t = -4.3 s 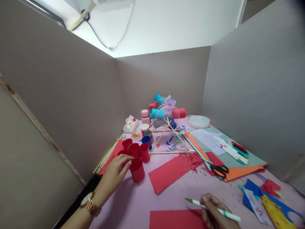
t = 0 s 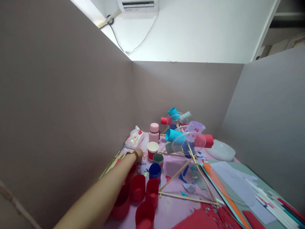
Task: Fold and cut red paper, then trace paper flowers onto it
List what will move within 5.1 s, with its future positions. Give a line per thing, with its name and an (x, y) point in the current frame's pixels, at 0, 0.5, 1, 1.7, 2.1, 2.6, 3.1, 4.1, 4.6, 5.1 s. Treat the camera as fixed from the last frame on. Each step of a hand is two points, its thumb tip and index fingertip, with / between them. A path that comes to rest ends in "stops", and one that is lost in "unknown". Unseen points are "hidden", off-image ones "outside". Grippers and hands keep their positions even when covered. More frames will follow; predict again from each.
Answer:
narrow folded red paper: (195, 222) (195, 222) (195, 222) (195, 222) (195, 222) (195, 222) outside outside outside outside
lavender paper butterfly cutout: hidden (139, 158) (169, 196) outside outside outside outside outside stops
left hand: (148, 153)/(147, 152) (141, 152)/(140, 150) (162, 193)/(166, 178) outside outside outside outside outside outside outside

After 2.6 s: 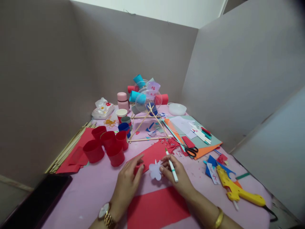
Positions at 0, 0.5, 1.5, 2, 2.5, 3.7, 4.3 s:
white and green marker: (173, 168) (173, 160) (161, 164) (185, 171) (194, 220) (193, 203) (181, 203)
lavender paper butterfly cutout: (156, 170) (158, 164) (153, 155) stops
left hand: (144, 166)/(145, 157) (137, 173)/(147, 168) (151, 167)/(155, 158) (147, 169)/(151, 157) (147, 228)/(151, 209) outside/(170, 204) outside/(154, 204)
right hand: (160, 168)/(162, 164) (162, 160)/(164, 157) (158, 165)/(151, 161) (177, 163)/(169, 163) (178, 206)/(171, 201) (178, 192)/(176, 190) (167, 189)/(165, 188)

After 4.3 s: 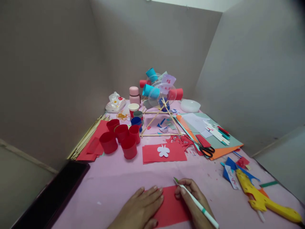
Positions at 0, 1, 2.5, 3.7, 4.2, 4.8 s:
white and green marker: (196, 202) (194, 223) (186, 213) (186, 214) (187, 214) (194, 222)
wide red paper rectangle: (167, 206) (174, 204) stops
left hand: (155, 221)/(167, 199) (154, 223)/(169, 194) (131, 158)/(130, 151) (122, 150)/(125, 149) (139, 172)/(144, 170) (155, 224)/(168, 195)
right hand: (181, 186)/(178, 185) (176, 213)/(178, 219) (168, 210)/(170, 211) (170, 214)/(169, 212) (170, 212)/(171, 212) (177, 216)/(176, 219)

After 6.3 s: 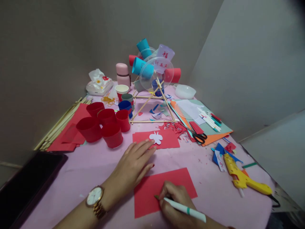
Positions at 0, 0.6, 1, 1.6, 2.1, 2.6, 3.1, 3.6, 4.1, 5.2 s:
white and green marker: (182, 207) (183, 204) (188, 200) (187, 195) (180, 203) (179, 207) (172, 203) (167, 198) (162, 194) (177, 219)
lavender paper butterfly cutout: (156, 137) (156, 137) (155, 136) (159, 191) (159, 193) (155, 193) (156, 194) (154, 193) (152, 193) (156, 193)
left hand: (150, 164)/(156, 150) (155, 142)/(154, 136) (155, 139)/(153, 138) (157, 192)/(157, 190) (156, 202)/(163, 197) (141, 193)/(146, 188) (152, 208)/(156, 196) unknown
right hand: (164, 202)/(163, 204) (166, 200)/(164, 200) (168, 194)/(169, 196) (168, 185)/(169, 183) (168, 187)/(165, 187) (166, 188)/(164, 188) (165, 189)/(159, 193) unknown

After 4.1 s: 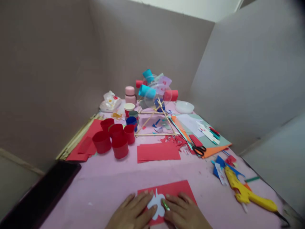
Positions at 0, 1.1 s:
white and green marker: (166, 207) outside
left hand: (146, 218)/(156, 207) (152, 212)/(159, 208)
right hand: (171, 221)/(165, 217) (169, 223)/(167, 226)

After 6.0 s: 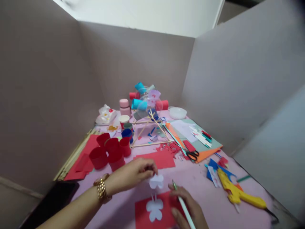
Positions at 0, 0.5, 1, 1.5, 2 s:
white and green marker: hidden outside outside outside (193, 228)
lavender paper butterfly cutout: (156, 181) (181, 207) (176, 205) stops
left hand: (154, 173)/(156, 176) (158, 180)/(161, 180) (159, 227)/(163, 213) outside/(173, 218) outside/(175, 217)

